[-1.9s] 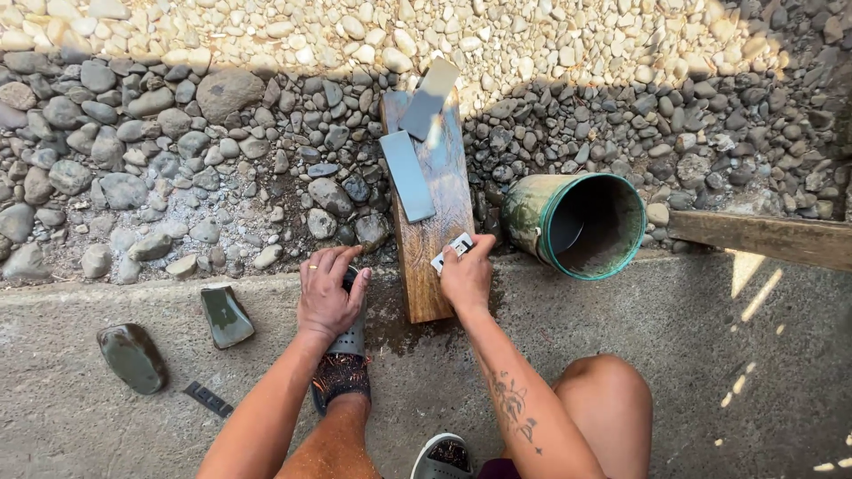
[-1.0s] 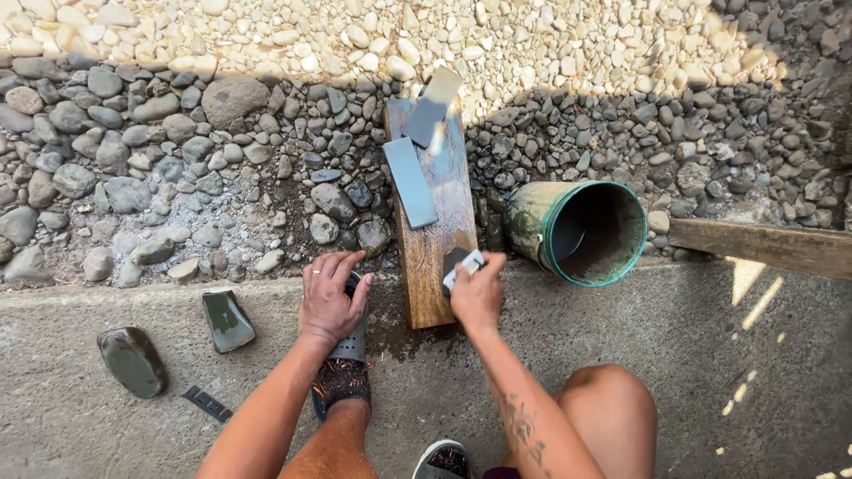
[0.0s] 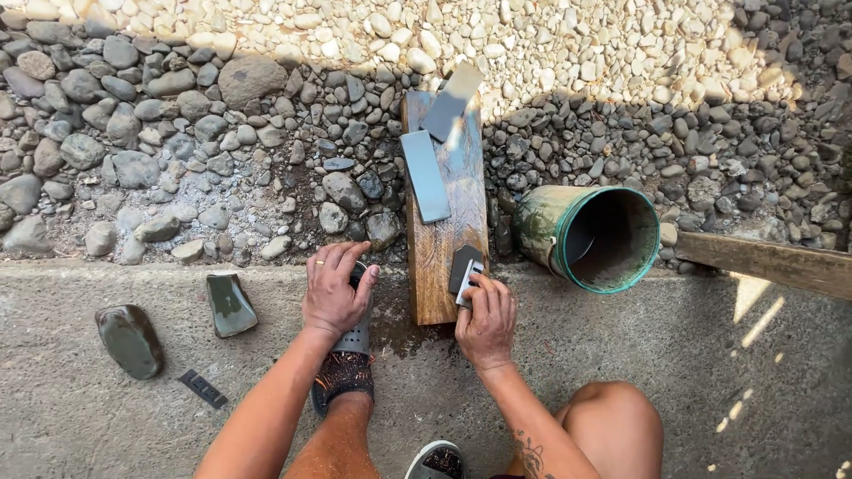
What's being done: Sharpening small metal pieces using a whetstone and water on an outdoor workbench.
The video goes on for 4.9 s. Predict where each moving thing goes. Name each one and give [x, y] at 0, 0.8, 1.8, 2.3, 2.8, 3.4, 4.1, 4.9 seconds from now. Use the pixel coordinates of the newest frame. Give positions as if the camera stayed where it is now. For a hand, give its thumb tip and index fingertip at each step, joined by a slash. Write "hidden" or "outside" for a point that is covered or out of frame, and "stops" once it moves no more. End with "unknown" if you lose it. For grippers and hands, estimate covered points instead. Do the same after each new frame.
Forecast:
small silver metal blade: [469, 282] [467, 258] [475, 256] [471, 286] [477, 251] [466, 258] [467, 258] [458, 292]
right hand: [469, 306]/[468, 295] [448, 272]/[482, 250] [450, 265]/[491, 254] [449, 280]/[494, 268] [451, 263]/[496, 247] [449, 275]/[479, 256] [453, 279]/[474, 255] [448, 310]/[466, 273]

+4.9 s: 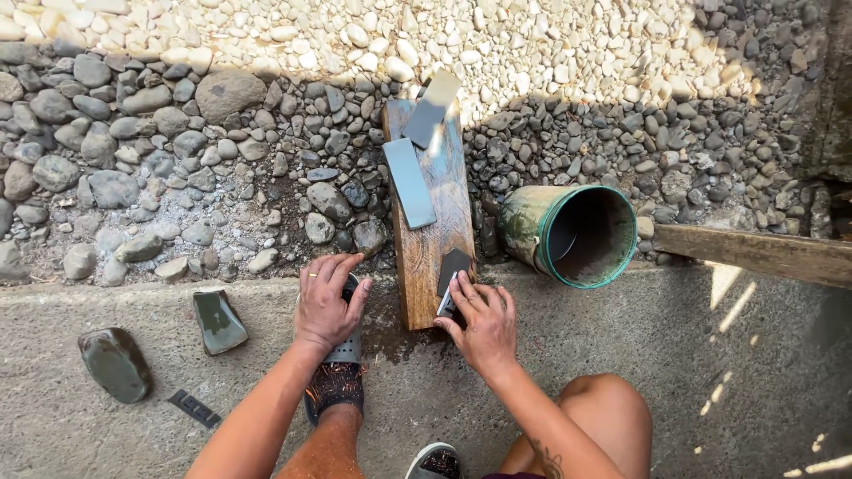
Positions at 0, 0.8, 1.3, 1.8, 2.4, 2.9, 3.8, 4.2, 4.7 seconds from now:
small silver metal blade: [449, 295] [464, 344] [461, 342] [456, 348] [459, 355] [459, 352] [458, 292] [454, 286] [456, 264]
left hand: [369, 280]/[358, 254] [478, 412]/[495, 305] [475, 396]/[484, 305] [474, 409]/[479, 307] [476, 414]/[484, 314] [476, 413]/[483, 310] [400, 303]/[384, 265] stops
right hand: [440, 314]/[456, 276] [484, 320]/[468, 304] [460, 365]/[441, 322] [459, 362]/[439, 335] [469, 349]/[446, 348] [467, 345]/[444, 330] [458, 283]/[480, 276] [456, 271]/[474, 268] [455, 264]/[474, 263]

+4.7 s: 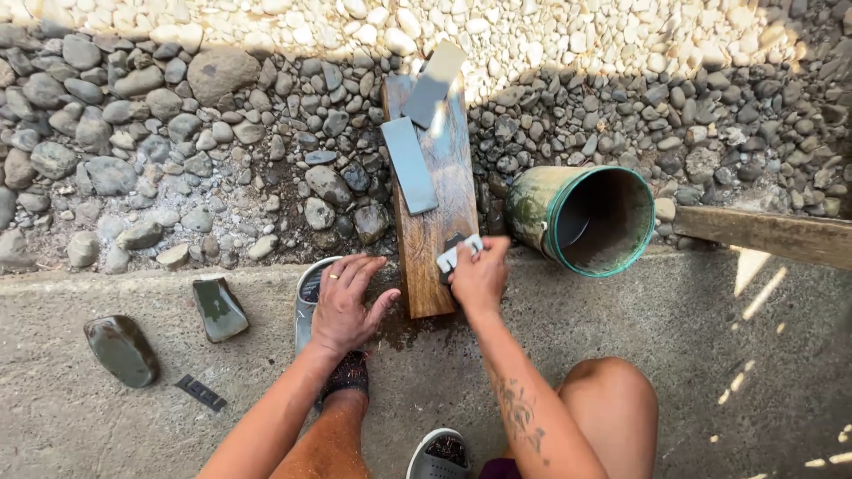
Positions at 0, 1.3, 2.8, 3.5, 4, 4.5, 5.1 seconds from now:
small silver metal blade: [459, 253] [457, 268] [461, 274] [454, 266] [450, 260] [443, 252] hidden
left hand: [396, 292]/[380, 258] [398, 291]/[381, 258] [377, 290]/[367, 261] unknown
right hand: [459, 253]/[479, 251] [460, 258]/[479, 263] [438, 286]/[465, 263] [432, 266]/[447, 245] [442, 275]/[457, 248] [438, 264]/[454, 237] [478, 288]/[494, 286]

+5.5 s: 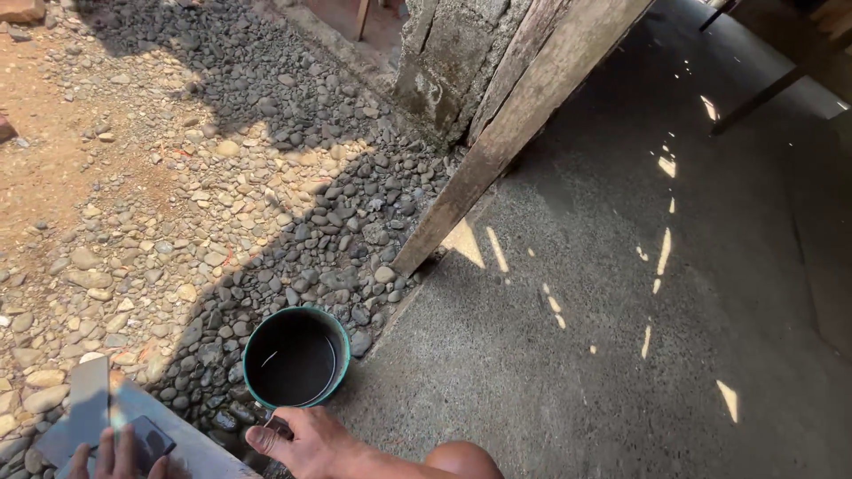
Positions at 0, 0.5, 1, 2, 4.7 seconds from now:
small dark gray whetstone: [149, 440] [195, 424] [239, 408] stops
right hand: [250, 436]/[277, 445] outside [339, 385]/[342, 396] [586, 282]/[581, 287] [384, 377]/[394, 381]

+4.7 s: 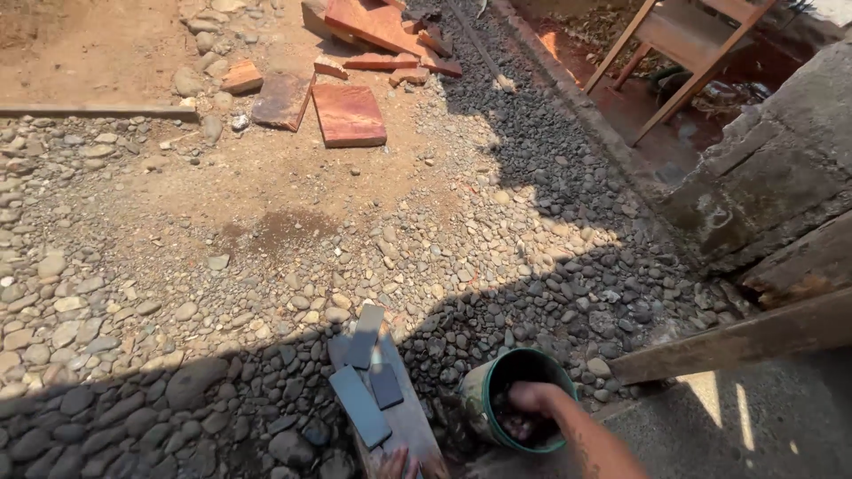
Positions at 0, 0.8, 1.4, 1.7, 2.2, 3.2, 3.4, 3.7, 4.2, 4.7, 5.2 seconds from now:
small silver metal blade: hidden [448, 473] [450, 472] [448, 460] [447, 471] [442, 458] [438, 441] [441, 455] [425, 445] outside [427, 443]
tapered green whetstone: hidden [401, 459] [396, 433] stops
right hand: [495, 400]/[501, 409] [447, 469]/[456, 441] [442, 477]/[463, 443] [444, 467]/[463, 436] [440, 463]/[453, 430] [437, 456]/[452, 427] [433, 446]/[449, 417] [437, 458]/[451, 428] [423, 460]/[438, 431] [446, 478]/[451, 456] [426, 451]/[440, 425]

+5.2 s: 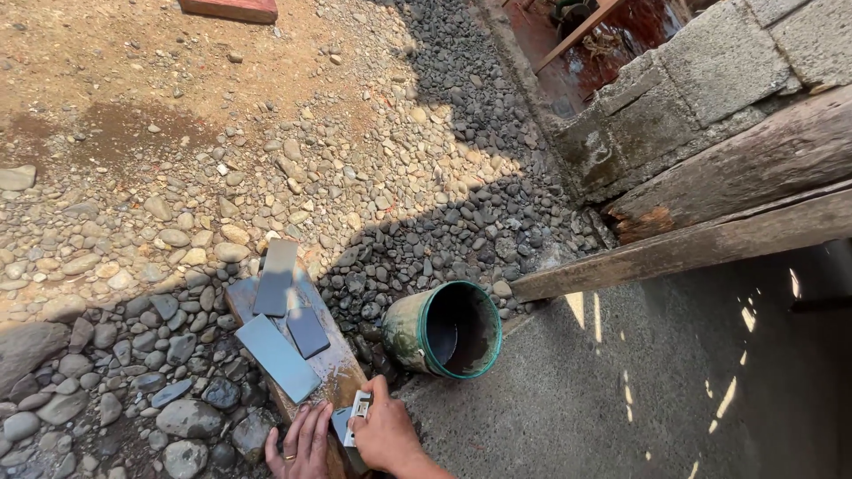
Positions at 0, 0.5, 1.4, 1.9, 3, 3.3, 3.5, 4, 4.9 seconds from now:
small silver metal blade: [358, 415] [383, 428] [371, 407] [391, 454] [394, 419] [397, 434] [382, 406] [389, 438] [382, 410]
left hand: [341, 441]/[326, 405] [373, 464]/[328, 393] [382, 464]/[335, 392] stops
right hand: [358, 424]/[371, 395] [374, 419]/[387, 389] [373, 419]/[385, 388] [382, 440]/[392, 409] [390, 421]/[407, 395] [389, 428]/[408, 402] [379, 407]/[396, 381] [384, 434]/[396, 405] [380, 413]/[394, 385]

